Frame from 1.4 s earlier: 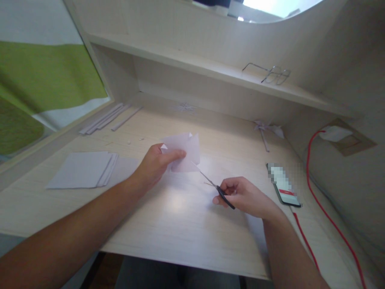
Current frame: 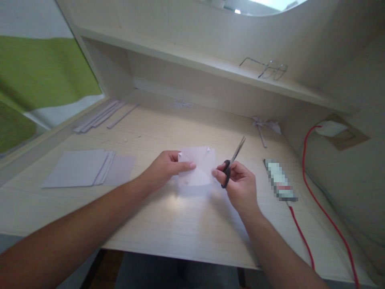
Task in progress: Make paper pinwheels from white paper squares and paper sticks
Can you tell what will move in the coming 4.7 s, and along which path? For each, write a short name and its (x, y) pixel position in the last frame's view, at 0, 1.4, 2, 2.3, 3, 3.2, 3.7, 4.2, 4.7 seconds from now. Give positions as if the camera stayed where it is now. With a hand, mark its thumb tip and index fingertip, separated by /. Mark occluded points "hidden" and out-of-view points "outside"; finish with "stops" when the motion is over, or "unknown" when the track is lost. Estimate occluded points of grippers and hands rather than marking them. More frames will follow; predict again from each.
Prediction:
white paper square with diagonal cuts: (195, 165) (177, 146) (177, 147) (175, 144) (186, 159) (186, 159) (186, 160) (185, 161) (183, 165)
black-handled scissors: (231, 164) (211, 179) (211, 180) (213, 180) (214, 168) (214, 164) (213, 164) (212, 158) (212, 158)
left hand: (198, 167)/(196, 168) (184, 148)/(184, 145) (184, 149)/(184, 146) (182, 148)/(181, 146) (185, 162)/(188, 158) (186, 162)/(188, 159) (186, 162)/(185, 162) (185, 162)/(182, 164) (186, 164)/(182, 168)
right hand: (213, 172)/(218, 171) (206, 192)/(209, 196) (206, 193)/(216, 199) (210, 191)/(216, 195) (222, 172)/(221, 175) (221, 170)/(220, 175) (216, 169)/(216, 169) (210, 177)/(209, 180) (213, 167)/(204, 165)

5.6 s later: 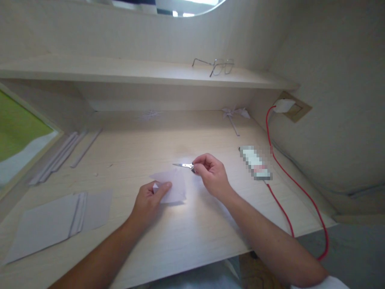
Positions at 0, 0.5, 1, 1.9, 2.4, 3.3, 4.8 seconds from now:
white paper square with diagonal cuts: (171, 185) (164, 180) (166, 181) (177, 192) (178, 194) (181, 199) (179, 196)
left hand: (173, 184)/(168, 196) (168, 178)/(169, 176) (170, 180)/(168, 182) (180, 183)/(181, 184) (180, 180)/(179, 185) (182, 183)/(182, 185) (182, 178)/(178, 180)
right hand: (196, 165)/(194, 165) (187, 175)/(186, 175) (179, 183)/(180, 187) (187, 180)/(185, 184) (184, 178)/(184, 180) (186, 183)/(185, 185) (188, 177)/(188, 177)

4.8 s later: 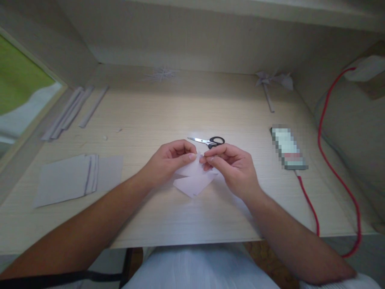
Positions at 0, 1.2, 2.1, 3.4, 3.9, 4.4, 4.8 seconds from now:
white paper square with diagonal cuts: (194, 177) (193, 187) (193, 175) (198, 172) (196, 174) (193, 178) (193, 178)
left hand: (201, 157)/(195, 158) (199, 161)/(196, 161) (198, 157)/(191, 147) (199, 156)/(200, 157) (199, 156)/(198, 158) (199, 157)/(196, 163) (197, 157)/(194, 164)
right hand: (207, 157)/(207, 156) (203, 161)/(202, 163) (203, 162)/(203, 161) (206, 155)/(206, 152) (206, 157)/(206, 155) (206, 160)/(203, 159) (206, 160)/(202, 159)

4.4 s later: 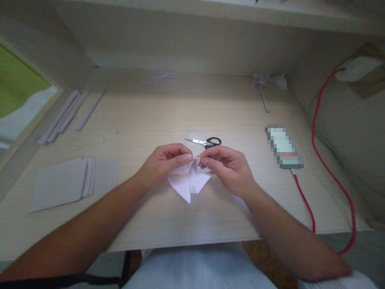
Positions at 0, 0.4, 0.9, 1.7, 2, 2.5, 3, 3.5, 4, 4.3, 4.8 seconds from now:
white paper square with diagonal cuts: (189, 178) (189, 179) (190, 171) (189, 175) (190, 176) (189, 175) (188, 177) (187, 178) (187, 179) (191, 157) (189, 156)
left hand: (194, 157)/(192, 163) (193, 158)/(191, 165) (191, 155)/(189, 154) (193, 158)/(191, 159) (193, 160)/(189, 158) (192, 157)/(190, 155) (193, 159)/(190, 155) (193, 160)/(190, 156) (196, 164)/(193, 160) (188, 155)/(182, 145) (185, 148)/(180, 141)
right hand: (202, 161)/(200, 159) (202, 160)/(198, 160) (199, 159)/(198, 159) (200, 159)/(200, 161) (200, 160)/(199, 160) (201, 157)/(201, 158) (200, 159)/(200, 159) (199, 160)/(199, 160) (197, 165)/(196, 156) (204, 152)/(206, 152) (202, 154)/(205, 154)

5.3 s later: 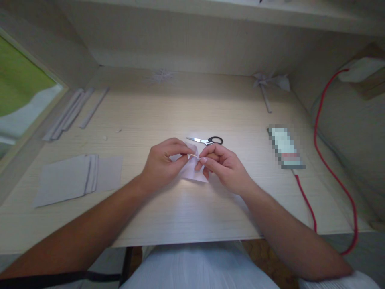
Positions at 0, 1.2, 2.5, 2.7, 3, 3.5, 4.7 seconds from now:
white paper square with diagonal cuts: (192, 166) (195, 170) (195, 170) (195, 170) (194, 171) (194, 171) (198, 153)
left hand: (189, 154)/(196, 156) (193, 159)/(197, 160) (195, 157)/(194, 155) (196, 158)/(194, 156) (196, 159)/(193, 156) (196, 159)/(189, 152) (195, 155)/(186, 146)
right hand: (200, 158)/(203, 158) (203, 159)/(199, 159) (204, 158)/(201, 157) (204, 159)/(201, 158) (202, 161)/(199, 160) (201, 163)/(196, 156) (212, 151)/(207, 147)

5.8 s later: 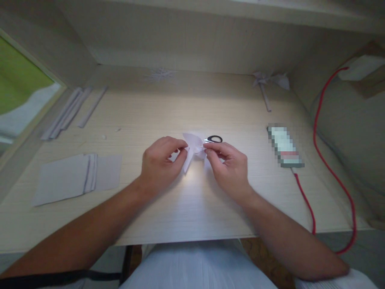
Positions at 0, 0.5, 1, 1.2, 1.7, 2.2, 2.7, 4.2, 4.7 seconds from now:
white paper square with diagonal cuts: (194, 149) (194, 158) (194, 159) (195, 159) (196, 156) (198, 148) (198, 148) (199, 157) (197, 160)
left hand: (184, 151)/(188, 150) (191, 154)/(198, 154) (192, 155)/(198, 154) (194, 156)/(200, 155) (189, 153)/(193, 148) (195, 153)/(199, 145) (195, 156)/(202, 141) (194, 148)/(197, 147) (195, 149)/(197, 149)
right hand: (209, 151)/(202, 147) (206, 155)/(199, 153) (209, 154)/(201, 153) (208, 155)/(199, 154) (203, 155)/(205, 152) (208, 150)/(211, 147) (206, 152)/(209, 149) (206, 151)/(212, 150) (203, 155)/(209, 153)

